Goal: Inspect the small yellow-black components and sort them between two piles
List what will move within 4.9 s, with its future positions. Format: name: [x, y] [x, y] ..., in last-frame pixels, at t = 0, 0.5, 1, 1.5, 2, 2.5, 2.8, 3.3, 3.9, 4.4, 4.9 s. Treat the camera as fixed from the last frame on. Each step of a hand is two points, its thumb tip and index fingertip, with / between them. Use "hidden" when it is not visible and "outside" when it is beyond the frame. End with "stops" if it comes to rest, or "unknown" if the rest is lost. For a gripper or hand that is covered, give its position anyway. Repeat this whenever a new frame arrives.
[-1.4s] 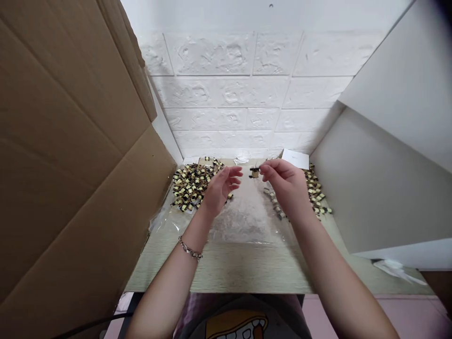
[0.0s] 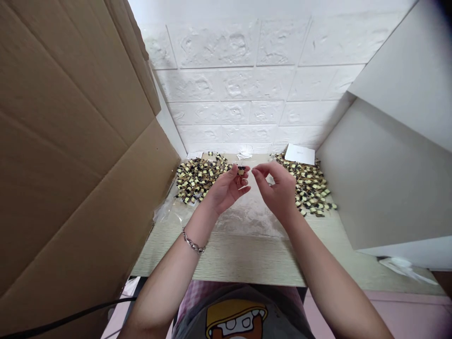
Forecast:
small yellow-black component: [242, 171] [244, 173] [246, 175] [248, 172] [244, 174] [246, 175] [247, 175] [245, 156] [251, 166] [258, 166] [255, 168]
left hand: [236, 164]/[247, 169] [249, 178]/[247, 166] [250, 183]/[249, 167] [249, 174]/[250, 169] [238, 167]/[245, 173] [241, 168]/[248, 173] [243, 169]/[250, 172] [242, 149]/[253, 155] [248, 159]/[254, 166] [248, 163]/[253, 162] [262, 174]/[262, 162]
right hand: [256, 171]/[254, 174] [255, 172]/[252, 167] [256, 172]/[255, 175] [257, 173]/[256, 178] [253, 180]/[249, 174] [253, 178]/[251, 176] [254, 176]/[253, 178] [270, 159]/[267, 155] [255, 173]/[255, 168] [264, 162]/[264, 164] [263, 163]/[263, 165]

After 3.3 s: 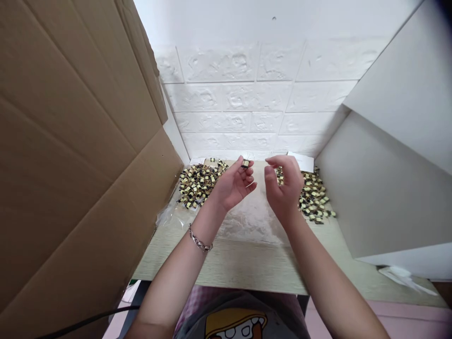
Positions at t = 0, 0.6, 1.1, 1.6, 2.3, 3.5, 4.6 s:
small yellow-black component: [246, 164] [251, 173] [258, 174] [254, 176] [252, 172] [256, 133] [260, 134]
left hand: [242, 158]/[252, 164] [248, 168]/[253, 174] [248, 171]/[253, 170] [261, 182]/[261, 171] [257, 176]/[255, 169] [248, 124]/[262, 132] [250, 127]/[261, 136]
right hand: [268, 168]/[265, 165] [255, 180]/[255, 176] [263, 170]/[263, 172] [262, 172]/[262, 173] [272, 169]/[266, 168] [268, 128]/[263, 129] [280, 125]/[281, 128]

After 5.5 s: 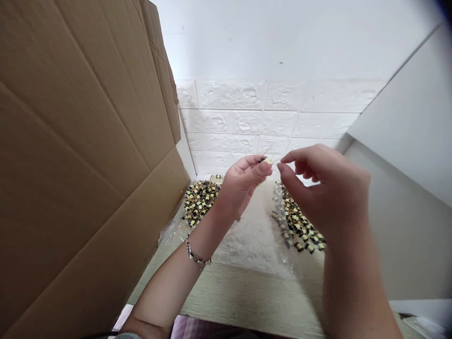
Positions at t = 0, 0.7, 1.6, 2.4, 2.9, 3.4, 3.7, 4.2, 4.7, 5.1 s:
small yellow-black component: [266, 161] [257, 161] [258, 160] [255, 160] [258, 162] [260, 164] [258, 163] [260, 164] [262, 165] [259, 163]
left hand: [269, 162]/[268, 161] [263, 166]/[262, 155] [266, 166]/[262, 156] [258, 166]/[255, 154] [263, 169]/[261, 157] [264, 171]/[262, 159] [263, 169]/[261, 158] [265, 170]/[263, 159] [265, 172]/[264, 158] [262, 170]/[260, 157]
right hand: [285, 167]/[282, 167] [268, 155]/[266, 165] [268, 154]/[270, 164] [267, 153]/[267, 162] [280, 148]/[271, 153] [287, 145]/[273, 153] [284, 149]/[273, 152] [271, 155]/[269, 158] stops

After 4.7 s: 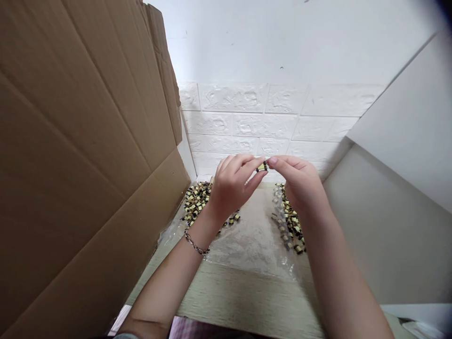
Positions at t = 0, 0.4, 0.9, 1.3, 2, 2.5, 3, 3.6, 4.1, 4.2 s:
left hand: [265, 174]/[264, 161] [261, 172]/[260, 159] [262, 173]/[262, 160] [264, 174]/[265, 161] [267, 176]/[266, 165] [263, 176]/[260, 168] [255, 172]/[252, 172] [257, 167]/[257, 166] [258, 166]/[263, 173] [259, 166]/[265, 174]
right hand: [269, 158]/[267, 162] [271, 160]/[269, 164] [272, 159]/[272, 165] [274, 157]/[271, 165] [274, 159]/[274, 164] [267, 162]/[268, 166] [256, 167]/[255, 172] [286, 163]/[278, 170] [269, 166]/[264, 168] [269, 167]/[263, 167]

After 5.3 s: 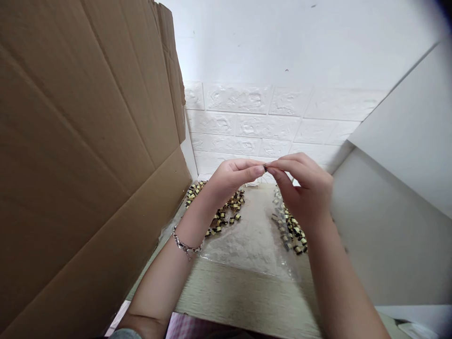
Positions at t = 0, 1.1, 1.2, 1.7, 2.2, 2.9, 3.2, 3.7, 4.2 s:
small yellow-black component: [265, 168] [263, 166] [264, 166] [264, 166] [265, 165] [275, 173] [279, 181] [280, 185] [279, 187]
left hand: [267, 169]/[274, 166] [264, 172]/[265, 162] [263, 171]/[265, 162] [261, 171]/[262, 161] [262, 172]/[265, 160] [279, 181]/[282, 170] [280, 184]/[284, 181] [280, 184]/[285, 192] [278, 185]/[284, 193]
right hand: [273, 170]/[264, 170] [278, 163]/[270, 176] [274, 165]/[266, 180] [265, 174]/[266, 186] [267, 176]/[268, 188] [287, 182]/[299, 194] [291, 184]/[302, 197] [293, 186]/[305, 197] [291, 183]/[300, 193]

